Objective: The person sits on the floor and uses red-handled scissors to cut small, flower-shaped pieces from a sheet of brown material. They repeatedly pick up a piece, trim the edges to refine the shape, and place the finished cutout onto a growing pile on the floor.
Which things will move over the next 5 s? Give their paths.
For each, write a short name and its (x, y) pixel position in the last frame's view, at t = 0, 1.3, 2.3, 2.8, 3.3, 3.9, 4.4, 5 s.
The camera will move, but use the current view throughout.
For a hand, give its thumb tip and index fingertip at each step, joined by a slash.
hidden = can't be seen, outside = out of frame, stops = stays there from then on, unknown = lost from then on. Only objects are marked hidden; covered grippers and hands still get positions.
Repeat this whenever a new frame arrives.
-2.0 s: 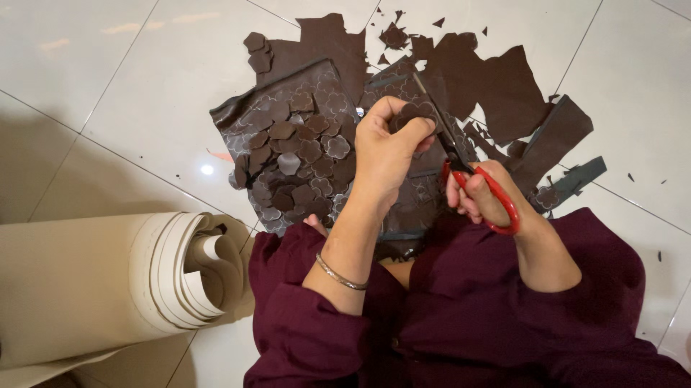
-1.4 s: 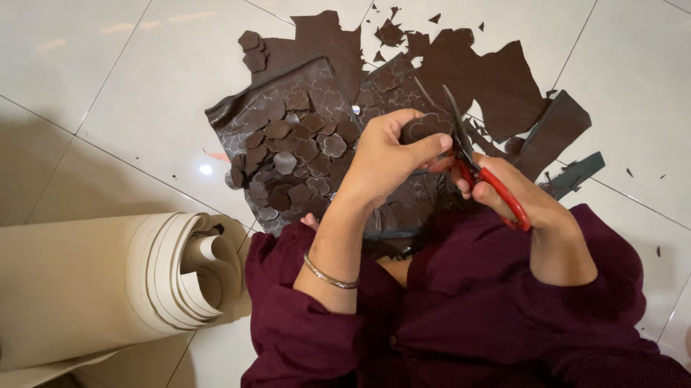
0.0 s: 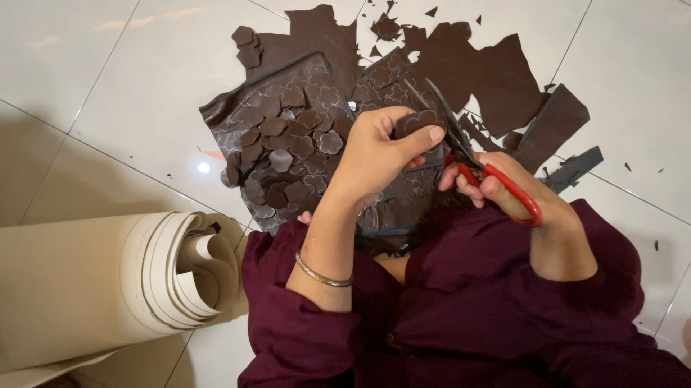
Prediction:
red-handled scissors: (464, 154) (458, 156) (502, 126) (456, 143) (443, 156) (443, 151) (445, 153) (449, 156)
brown flower-shaped piece: (418, 125) (413, 125) (435, 146) (411, 122) (416, 123) (417, 124) (411, 122) (407, 114)
left hand: (439, 130)/(435, 136) (434, 128)/(425, 142) (435, 158)/(436, 149) (413, 124)/(406, 118) (421, 122)/(409, 119) (422, 121)/(410, 121) (416, 121)/(405, 117) (419, 121)/(406, 111)
right hand: (500, 182)/(452, 189) (487, 176)/(464, 199) (461, 154)/(458, 154) (463, 174)/(427, 158) (450, 183)/(414, 171) (456, 183)/(425, 180) (469, 183)/(442, 190) (475, 185)/(447, 192)

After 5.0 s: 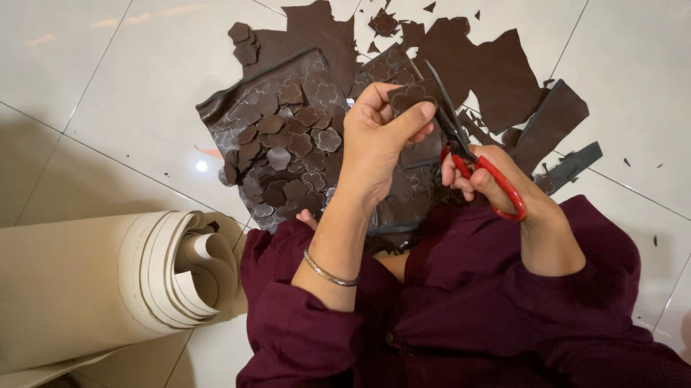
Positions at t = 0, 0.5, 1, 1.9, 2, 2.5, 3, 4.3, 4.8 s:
brown flower-shaped piece: (413, 100) (415, 100) (419, 104) (419, 107) (418, 107) (418, 105) (420, 107) (435, 112) (435, 112)
left hand: (426, 107)/(412, 96) (428, 108)/(413, 83) (433, 116)/(412, 83) (434, 115)/(410, 85) (434, 113)/(411, 85) (434, 110)/(413, 84) (433, 116)/(416, 87) (437, 116)/(430, 126) (441, 115)/(429, 129)
right hand: (485, 175)/(454, 185) (489, 178)/(460, 185) (502, 179)/(472, 188) (495, 171)/(456, 190) (490, 170)/(453, 189) (484, 172)/(451, 190) (503, 167)/(476, 190) (493, 179)/(443, 172) (500, 183)/(442, 178)

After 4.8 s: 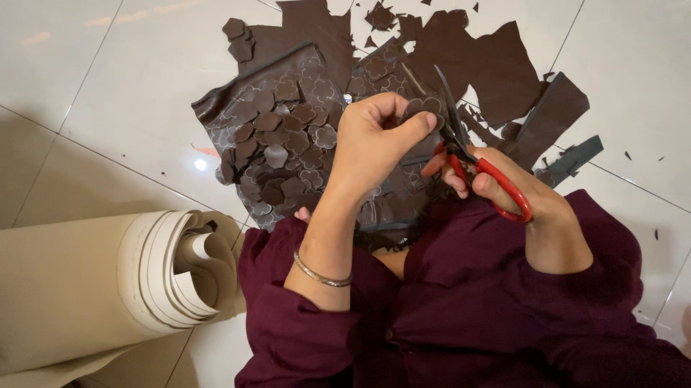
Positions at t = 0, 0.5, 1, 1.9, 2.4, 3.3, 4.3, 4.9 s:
red-handled scissors: (458, 147) (454, 144) (452, 136) (468, 143) (472, 146) (467, 152) (465, 158) (462, 152)
brown flower-shaped piece: (424, 113) (426, 109) (429, 104) (423, 114) (420, 116) (417, 124) (414, 127) (412, 128)
left hand: (430, 116)/(418, 130) (431, 110)/(418, 126) (435, 106)/(429, 118) (430, 117)/(422, 126) (427, 121)/(417, 130) (422, 130)/(414, 139) (418, 134)/(407, 142) (417, 132)/(406, 140)
right hand: (486, 181)/(433, 176) (494, 176)/(445, 186) (482, 176)/(441, 184) (509, 177)/(472, 188) (502, 174)/(476, 186) (506, 182)/(457, 191) (496, 186)/(457, 194) (487, 171)/(457, 189)

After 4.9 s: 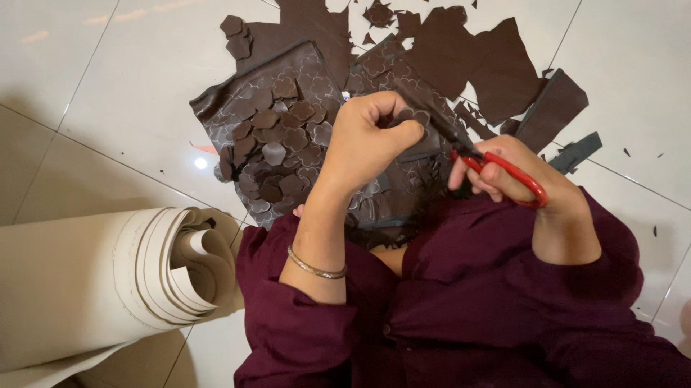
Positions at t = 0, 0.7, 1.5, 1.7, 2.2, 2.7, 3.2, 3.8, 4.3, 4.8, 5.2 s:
red-handled scissors: (463, 145) (511, 95) (492, 95) (488, 98) (440, 122) (434, 137) (435, 138) (438, 139) (438, 137) (441, 138) (443, 140)
brown flower-shaped piece: hidden hidden hidden hidden (396, 94) (409, 103) (410, 103) (411, 103) (411, 105) (418, 110) (423, 110)
left hand: (418, 125)/(406, 133) (311, 129)/(305, 125) (389, 149)/(396, 138) (390, 148)/(392, 136) (397, 100)/(395, 91) (412, 110)/(411, 100) (419, 112)/(413, 101) (421, 113)/(411, 92) (423, 114)/(409, 91) (427, 117)/(415, 98) (429, 118)/(416, 99)
right hand: (489, 165)/(458, 184) (538, 103)/(464, 125) (500, 107)/(450, 129) (489, 110)/(447, 130) (441, 142)/(415, 146) (444, 169)/(411, 161) (451, 168)/(412, 160) (463, 171)/(430, 175) (460, 173)/(426, 174) stops

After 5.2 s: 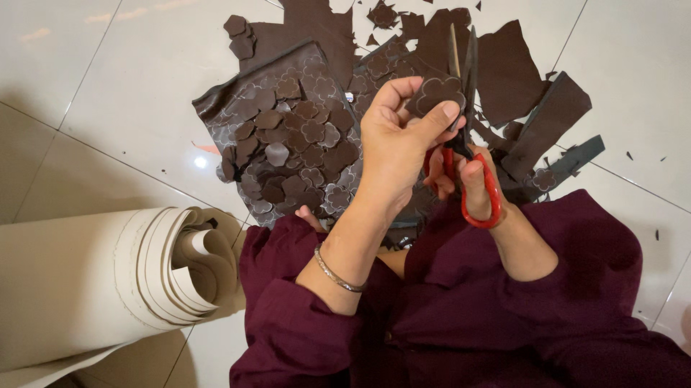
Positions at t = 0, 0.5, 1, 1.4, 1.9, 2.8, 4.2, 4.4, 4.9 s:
brown flower-shaped piece: (441, 97) (433, 82) (440, 88) (439, 91) (435, 95) stops
left hand: (449, 105)/(433, 84) (437, 97)/(431, 87) (442, 101)/(439, 98) (443, 100)/(435, 105) (444, 96)/(434, 106) (439, 99)/(433, 103) (443, 102)/(435, 114) (442, 101)/(434, 113) (443, 99)/(437, 105)
right hand: (484, 172)/(436, 173) (485, 164)/(434, 146) (489, 172)/(431, 158) (496, 173)/(441, 171) (488, 172)/(437, 173) (514, 170)/(469, 182) (516, 173)/(471, 184) (513, 173)/(472, 184) (510, 169)/(467, 182)

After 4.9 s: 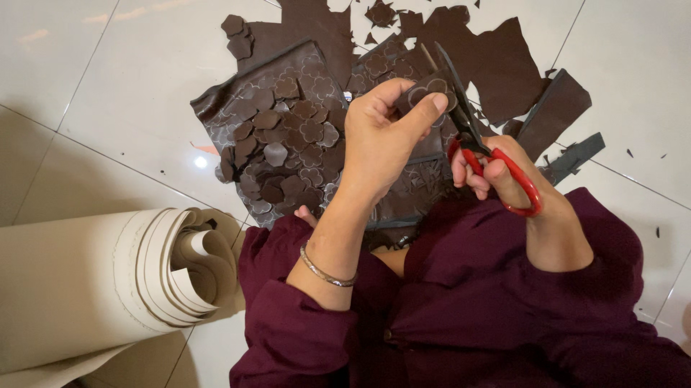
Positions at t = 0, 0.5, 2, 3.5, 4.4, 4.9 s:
left hand: (441, 98)/(435, 104) (440, 99)/(434, 107) (446, 107)/(434, 119) (438, 103)/(425, 121) (436, 99)/(427, 115) (438, 98)/(430, 112)
right hand: (509, 168)/(466, 182) (507, 166)/(468, 183) (511, 172)/(441, 163) (516, 175)/(477, 185) (503, 166)/(459, 182) (504, 166)/(462, 182)

